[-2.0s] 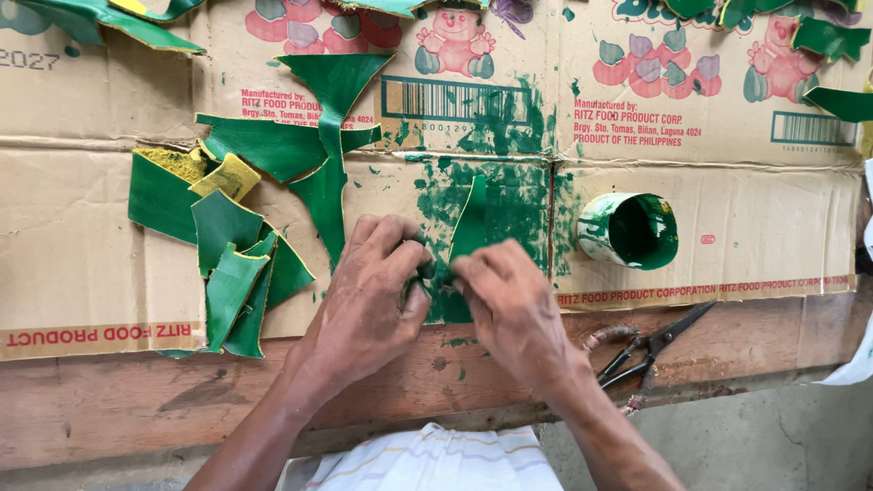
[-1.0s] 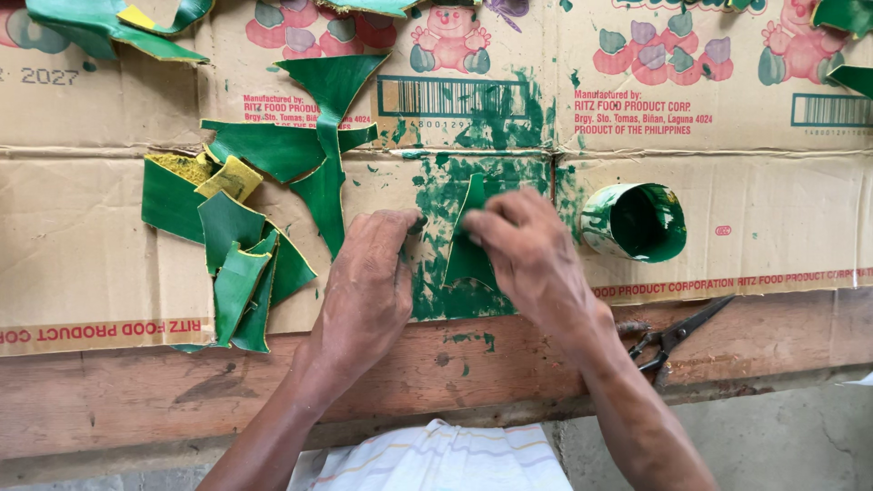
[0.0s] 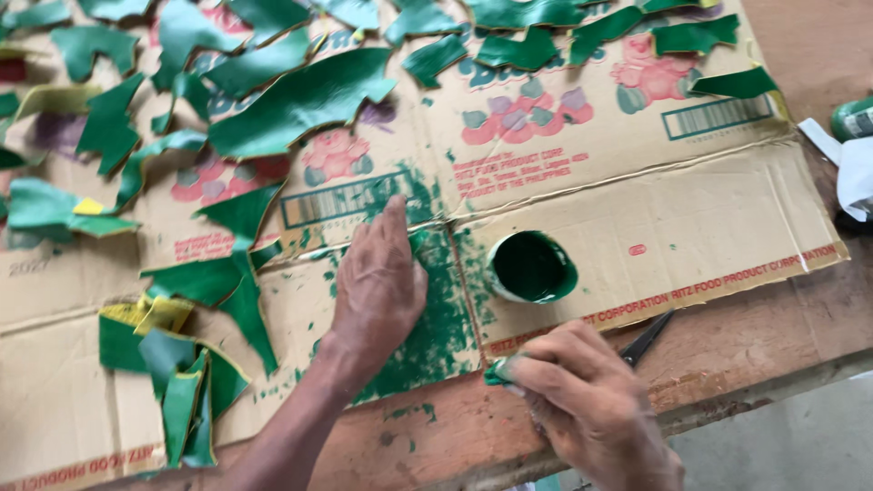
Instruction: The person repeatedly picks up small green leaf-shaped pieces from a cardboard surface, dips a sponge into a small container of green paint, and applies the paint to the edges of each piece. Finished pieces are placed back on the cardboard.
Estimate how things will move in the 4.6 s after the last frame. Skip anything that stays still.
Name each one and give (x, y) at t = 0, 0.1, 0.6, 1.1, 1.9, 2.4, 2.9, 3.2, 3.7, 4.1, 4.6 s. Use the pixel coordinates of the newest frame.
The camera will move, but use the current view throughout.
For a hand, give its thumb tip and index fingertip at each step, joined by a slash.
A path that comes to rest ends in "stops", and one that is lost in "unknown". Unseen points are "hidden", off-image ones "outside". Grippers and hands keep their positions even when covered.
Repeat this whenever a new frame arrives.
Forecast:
small paint-soaked green sponge: (499, 371) (576, 334) (710, 248) (729, 241) (418, 373) (381, 376) (404, 334) (400, 267) (386, 212) (360, 218) (334, 283)
small triangular green piece: (417, 244) (449, 199) (594, 95) (697, 60) (625, 66) stops
long narrow-waisted green piece: (243, 262) (243, 262) (243, 262) (243, 262) (243, 262) (243, 242) (363, 294) (374, 268) (369, 263) (366, 261) (357, 299)
left hand: (416, 264)/(397, 193) (450, 222)/(446, 149) (675, 99)/(730, 51) (706, 48)/(744, 0) (304, 326)/(282, 284) (260, 279)/(224, 263) (371, 348)/(346, 323) (367, 328)/(363, 272) (364, 345)/(358, 282) (360, 348)/(357, 288) (342, 399)/(338, 333)
right hand: (511, 386)/(510, 363) (578, 346)/(586, 324) (709, 255)/(735, 236) (729, 249)/(754, 232) (427, 371)/(429, 349) (388, 381)/(388, 362) (406, 343)/(403, 326) (396, 276)/(397, 263) (390, 217)/(395, 204) (368, 222)/(364, 207) (344, 283)/(331, 272)

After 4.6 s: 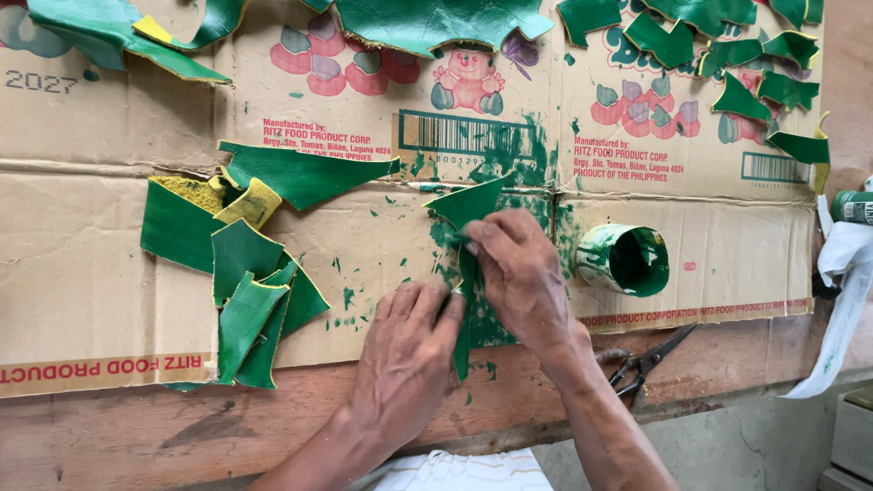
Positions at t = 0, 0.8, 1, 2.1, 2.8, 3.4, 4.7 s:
small paint-soaked green sponge: (465, 239) (485, 189) (450, 202) (473, 239) (461, 334) (460, 277) (452, 274)
long narrow-waisted green piece: (468, 259) (471, 259) (459, 258) (474, 261) (467, 258) (465, 232) (465, 230)
left hand: (445, 358)/(458, 292) (462, 373)/(459, 311) (461, 375)/(459, 312) (432, 218)/(448, 197) (421, 221)/(444, 192) (417, 203)/(436, 170) (415, 201)/(438, 167)
right hand: (474, 241)/(468, 227) (487, 200)/(492, 189) (454, 212)/(457, 198) (484, 240)/(469, 227) (473, 341)/(461, 331) (472, 283)/(464, 278) (468, 284)/(458, 276)

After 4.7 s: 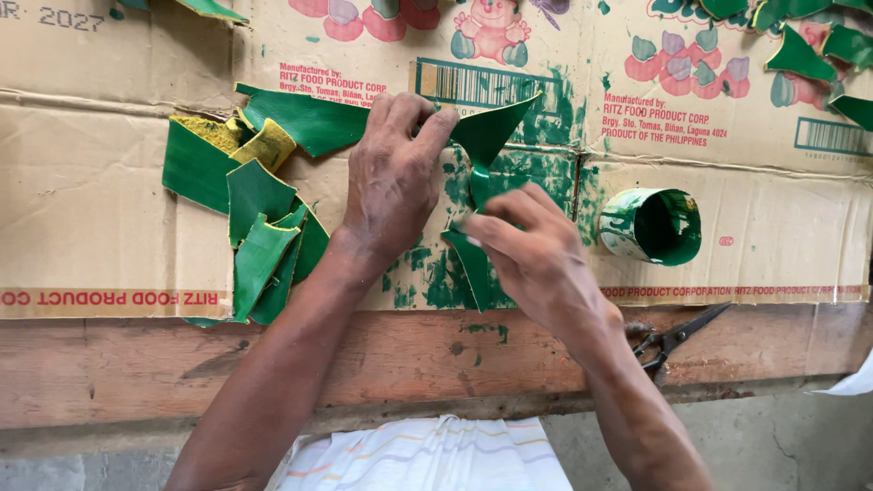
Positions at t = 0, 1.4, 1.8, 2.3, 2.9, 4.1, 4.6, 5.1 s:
small paint-soaked green sponge: (461, 225) (535, 115) (507, 113) (663, 241) (756, 311) (787, 282) (777, 273) (752, 285)
long narrow-waisted green piece: (480, 184) (483, 193) (484, 193) (484, 187) (570, 115) (710, 70) (708, 57) (708, 43)
left hand: (429, 148)/(452, 110) (436, 154)/(458, 117) (433, 155)/(455, 116) (436, 149)/(461, 110) (600, 52)/(644, 30) (715, 82)/(732, 66) (717, 84)/(737, 52) (704, 133)/(737, 119)
right hand: (478, 236)/(467, 226) (539, 128)/(543, 107) (510, 125)/(509, 107) (666, 246)/(695, 229) (747, 318)/(784, 308) (775, 294)/(812, 279) (772, 286)/(802, 267) (741, 290)/(780, 278)

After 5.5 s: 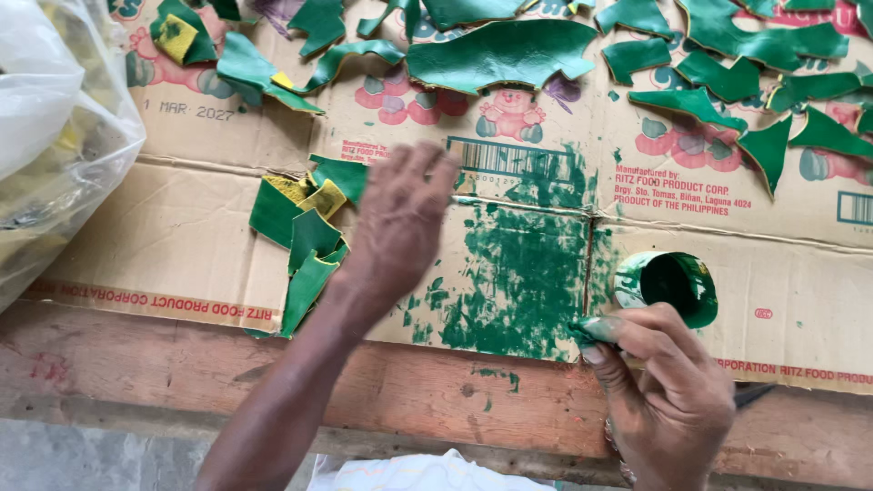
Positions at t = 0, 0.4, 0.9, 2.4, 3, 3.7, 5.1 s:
small paint-soaked green sponge: (588, 330) (546, 322) (587, 306) (485, 232) (492, 285) (438, 276) (507, 222)
long wedge-shaped green piece: (344, 177) (395, 183) (497, 231) (461, 273) (461, 272) (456, 275) (467, 286)
left hand: (423, 190)/(452, 158) (377, 192)/(397, 128) (474, 235)/(485, 174) (420, 325)/(423, 301) (428, 334)/(426, 300) (423, 339)/(417, 308) (414, 338)/(412, 308)
right hand: (586, 338)/(598, 315) (547, 333)/(558, 310) (591, 314)/(604, 300) (490, 237)/(488, 226) (497, 289)/(489, 279) (445, 283)/(441, 269) (509, 230)/(508, 217)

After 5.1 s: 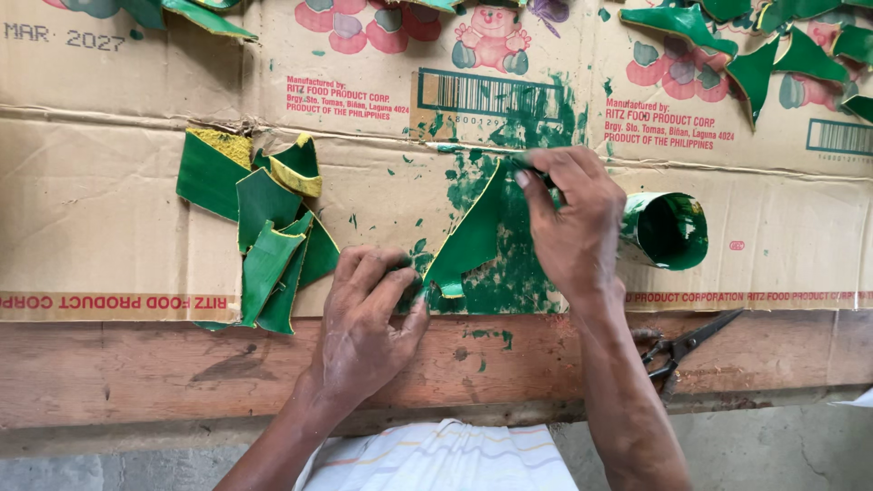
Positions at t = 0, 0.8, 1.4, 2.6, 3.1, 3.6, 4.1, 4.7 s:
small paint-soaked green sponge: (520, 165) (450, 297) (553, 207) (450, 381) (546, 360) (644, 349) (666, 317) (676, 300)
long wedge-shaped green piece: (471, 240) (473, 249) (475, 251) (462, 284) (503, 276) (608, 134) (687, 59) (630, 24)
left hand: (417, 305)/(414, 274) (419, 303)/(416, 275) (420, 306)/(417, 270) (420, 295)/(410, 241) (474, 321)/(487, 231) (558, 157)/(607, 114) (647, 64)/(685, 37) (590, 159)/(654, 86)
right hand: (521, 174)/(522, 159) (461, 308)/(453, 292) (546, 222)/(550, 206) (458, 393)/(460, 378) (550, 373)/(563, 360) (639, 357)/(670, 338) (663, 330)/(688, 305) (673, 308)/(703, 290)

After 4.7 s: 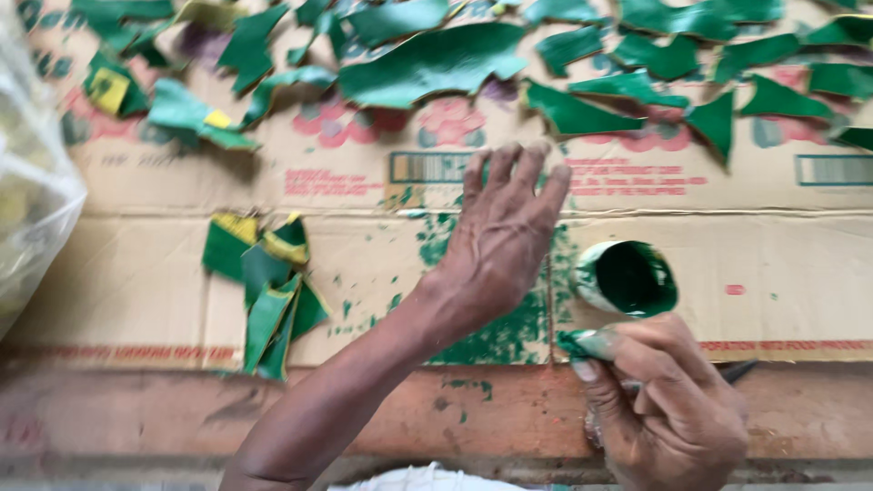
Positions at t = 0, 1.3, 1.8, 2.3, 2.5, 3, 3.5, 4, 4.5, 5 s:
small paint-soaked green sponge: (577, 344) (463, 329) (526, 307) (449, 244) (440, 245) (438, 336) (419, 276) (577, 331) (612, 283) (656, 269)
short curved green strip: (266, 321) (327, 293) (425, 287) (428, 293) (427, 292) (427, 290) (416, 298) (424, 289) (439, 277) (452, 280)
left hand: (522, 228)/(559, 169) (329, 283)/(315, 281) (394, 274)/(400, 250) (388, 351)/(396, 323) (393, 349)/(393, 335) (391, 351)/(391, 335) (387, 352)/(384, 334) (386, 354)/(388, 321) (455, 348)/(465, 307) (437, 313)/(435, 283)
right hand: (579, 353)/(596, 333) (463, 336)/(470, 319) (529, 312)/(534, 300) (456, 252)/(453, 237) (448, 254)/(444, 243) (445, 345)/(435, 335) (428, 283)/(423, 274) (569, 342)/(573, 335) (616, 291)/(616, 278) (675, 292)/(677, 272)

